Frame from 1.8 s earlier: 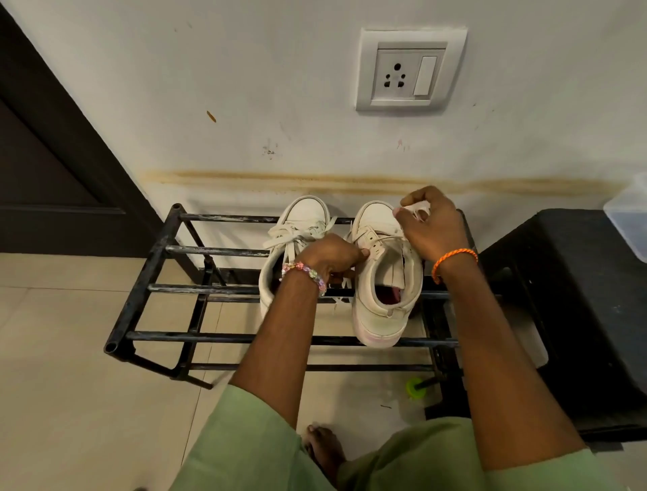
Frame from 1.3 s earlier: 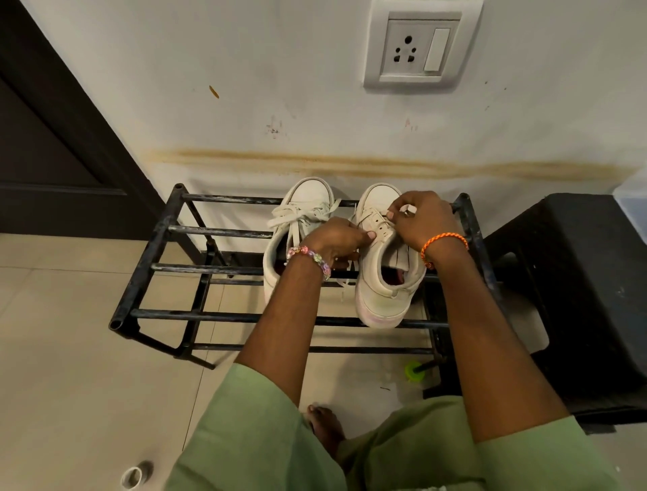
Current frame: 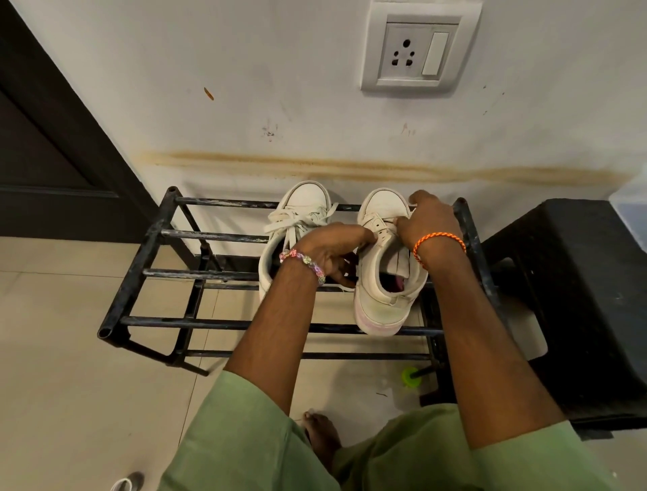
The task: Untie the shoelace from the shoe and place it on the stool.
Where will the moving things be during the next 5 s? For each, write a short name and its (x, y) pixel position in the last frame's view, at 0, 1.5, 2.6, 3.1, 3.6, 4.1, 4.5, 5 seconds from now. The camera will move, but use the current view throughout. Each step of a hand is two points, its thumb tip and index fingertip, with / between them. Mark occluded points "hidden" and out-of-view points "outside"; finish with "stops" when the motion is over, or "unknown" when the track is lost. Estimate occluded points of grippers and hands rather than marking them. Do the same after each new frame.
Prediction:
white shoelace: (384, 223) (401, 213) (413, 211) (418, 201) (428, 216) (408, 194) (461, 184) (425, 162)
left hand: (376, 243)/(369, 249) (378, 239)/(371, 247) (378, 243)/(373, 247) (380, 244)/(368, 248) (370, 244)/(364, 251) (377, 181)/(374, 188) (366, 194)/(365, 207) (466, 116)/(469, 65)
right hand: (399, 219)/(409, 205) (396, 219)/(399, 199) (388, 223)/(401, 220) (423, 166)/(415, 179) (451, 193)/(446, 197) (377, 186)/(378, 203) (485, 139)/(506, 163) (435, 133)/(437, 192)

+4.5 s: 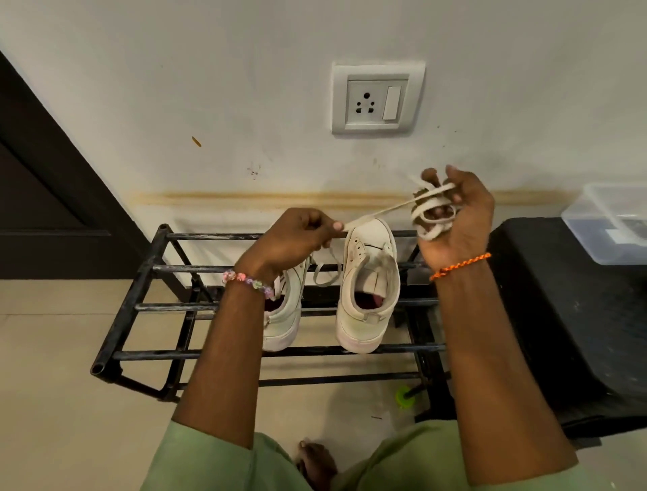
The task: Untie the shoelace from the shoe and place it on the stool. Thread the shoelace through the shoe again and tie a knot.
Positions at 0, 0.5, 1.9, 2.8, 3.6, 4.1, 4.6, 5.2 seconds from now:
white sneaker: (367, 285) (367, 285) (367, 285) (367, 285) (382, 280) (355, 285) stops
white sneaker: (287, 299) (287, 299) (287, 299) (287, 299) (292, 273) (295, 288) stops
white shoelace: (430, 208) (381, 191) (572, 301) (577, 289) stops
white shoelace: (299, 273) (299, 273) (299, 273) (299, 273) (299, 273) (294, 263) (289, 263) (293, 238)
left hand: (341, 222)/(341, 234) (406, 160)/(406, 119) (619, 304)/outside (454, 265)/(457, 257) (333, 307)/(310, 292) (300, 300)/(287, 260) (295, 289)/(285, 267) (304, 225)/(300, 225)
right hand: (439, 171)/(455, 191) (386, 173)/(391, 221) outside (482, 244)/(484, 248) (370, 328)/(387, 312) (317, 258)/(296, 249) (314, 238)/(307, 239) (306, 201)/(303, 194)

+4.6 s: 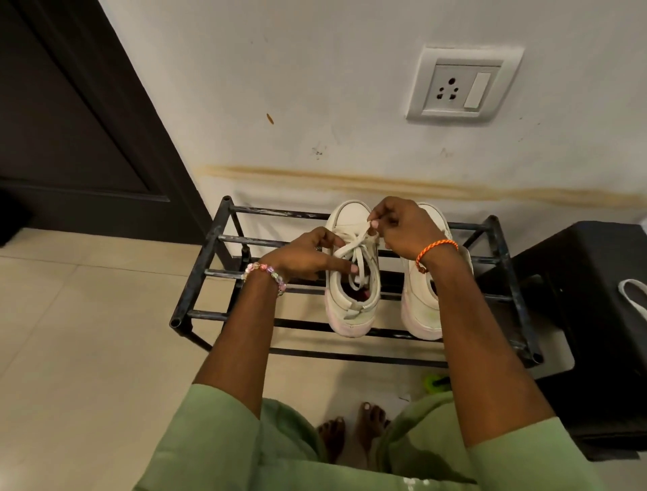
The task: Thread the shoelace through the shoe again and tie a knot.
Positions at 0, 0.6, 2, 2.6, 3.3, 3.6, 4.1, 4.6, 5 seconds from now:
white shoelace: (355, 246) (366, 224) (359, 230) (417, 149) (349, 236) (360, 241) (363, 239) (354, 235) (361, 232)
left hand: (356, 270)/(345, 249) (373, 211)/(367, 210) (316, 212)/(293, 207) (360, 252)/(355, 240) (313, 194)/(271, 183) (354, 244)/(355, 237) (356, 236)/(354, 239) (343, 238)/(355, 241) (364, 236)/(358, 240)
right hand: (376, 224)/(370, 224) (379, 188)/(375, 181) (378, 198)/(374, 199) (450, 107)/(458, 98) (366, 238)/(359, 236) (364, 242)/(362, 242) (370, 240)/(363, 244) (359, 235)/(358, 244) (373, 229)/(369, 235)

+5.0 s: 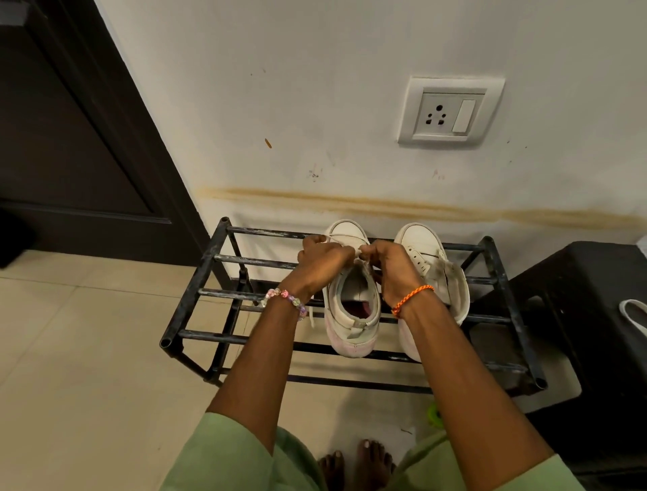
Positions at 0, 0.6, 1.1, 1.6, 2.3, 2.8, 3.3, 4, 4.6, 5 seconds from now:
white shoelace: (354, 250) (395, 165) (402, 199) (374, 235) (341, 266) (356, 269) (362, 268) (360, 268) stops
left hand: (357, 254)/(351, 258) (252, 137)/(261, 118) (403, 244)/(395, 239) (263, 210)/(271, 221) (344, 279)/(340, 265) (351, 276)/(357, 263) (356, 267)/(358, 259) (352, 264)/(355, 258) (355, 270)/(355, 257) (355, 261)/(353, 260)
right hand: (366, 248)/(362, 253) (471, 145)/(461, 131) (431, 150)/(427, 149) (458, 181)/(458, 179) (347, 269)/(360, 266) (366, 278)/(369, 281) (369, 284)/(372, 278) stops

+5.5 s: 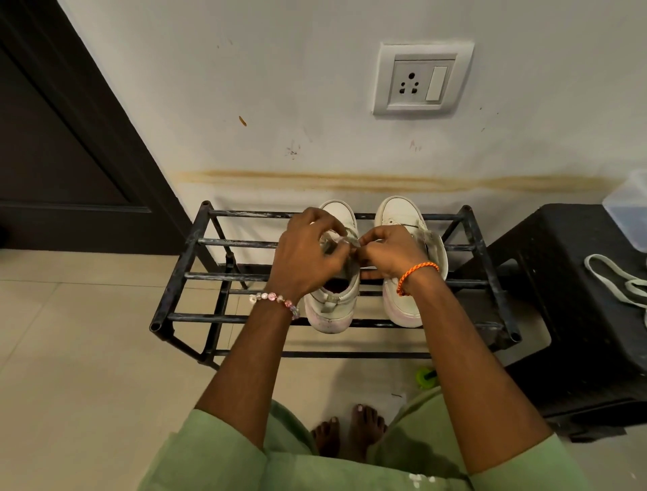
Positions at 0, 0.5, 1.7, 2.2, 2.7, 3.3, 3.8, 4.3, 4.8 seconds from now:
white shoelace: (342, 240) (346, 238) (341, 240) (325, 238) (341, 236) (335, 237) (336, 224) (339, 241) (326, 238)
left hand: (348, 241)/(344, 232) (345, 244)/(338, 238) (341, 252)/(348, 243) (293, 225)/(310, 214) (352, 235)/(351, 233) (353, 240)/(350, 234) (335, 215)/(335, 215) (348, 243)/(347, 245) (319, 225)/(281, 204)
right hand: (353, 253)/(354, 247) (354, 253)/(358, 241) (351, 253)/(359, 244) (350, 254)/(359, 243) (351, 254)/(359, 244) (350, 254)/(358, 247) (350, 255)/(358, 247) (348, 254)/(359, 260) (346, 245)/(348, 227)

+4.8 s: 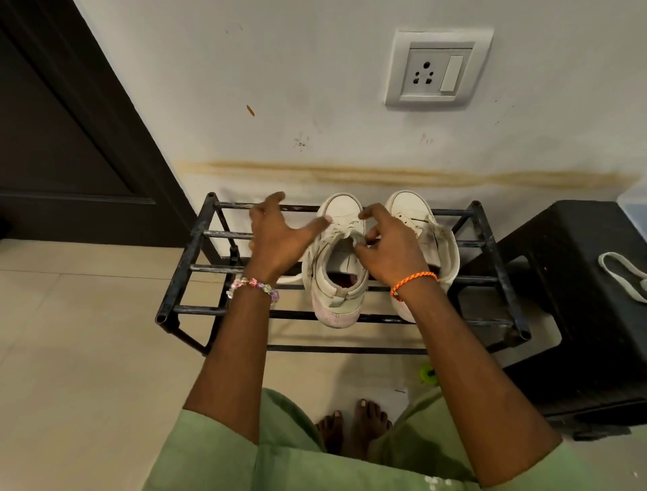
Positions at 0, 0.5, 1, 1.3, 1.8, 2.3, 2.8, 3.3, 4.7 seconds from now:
white shoelace: (336, 231) (336, 232) (343, 232) (342, 234) (363, 230) (341, 232) (363, 237) (348, 226) (373, 234)
left hand: (329, 218)/(289, 196) (335, 244)/(323, 233) (332, 240)/(325, 234) (330, 239)/(324, 236) (333, 237)/(324, 238) stops
right hand: (356, 239)/(358, 221) (353, 236)/(351, 231) (364, 222)/(346, 227) (341, 238)/(341, 233) (369, 207)/(369, 207) (338, 243)/(339, 239) (377, 207)/(369, 211) (353, 220)/(352, 215) (375, 216)/(374, 222)

